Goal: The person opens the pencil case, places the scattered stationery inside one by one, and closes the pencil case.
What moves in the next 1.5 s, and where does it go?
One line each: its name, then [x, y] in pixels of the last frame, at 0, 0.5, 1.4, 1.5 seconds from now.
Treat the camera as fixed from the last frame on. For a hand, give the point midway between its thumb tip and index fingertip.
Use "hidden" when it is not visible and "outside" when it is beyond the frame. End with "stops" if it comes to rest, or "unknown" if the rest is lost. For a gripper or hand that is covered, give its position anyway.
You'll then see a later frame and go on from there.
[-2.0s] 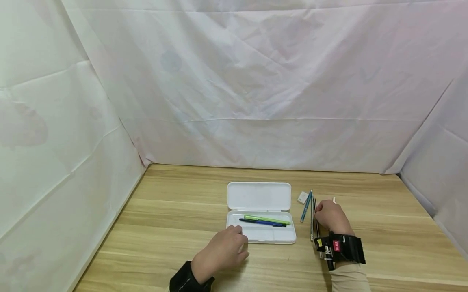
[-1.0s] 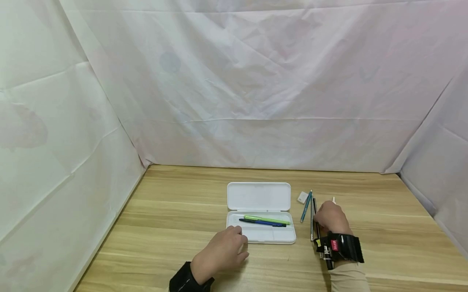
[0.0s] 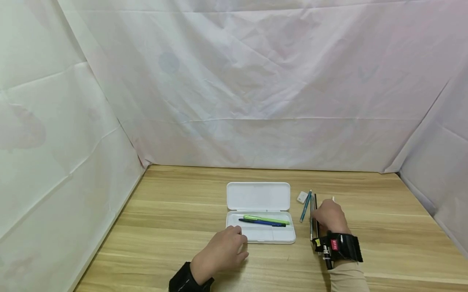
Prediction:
black pencil: [317, 220] [316, 211] [309, 200] [309, 199]
right hand: [318, 221] [317, 209] [310, 197] [309, 196]

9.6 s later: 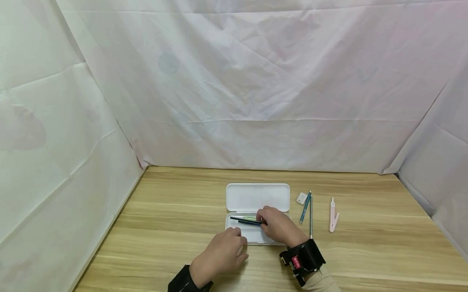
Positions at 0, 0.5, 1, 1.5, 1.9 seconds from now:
right hand: [260, 227] [261, 226] [264, 223] [270, 219] [273, 218]

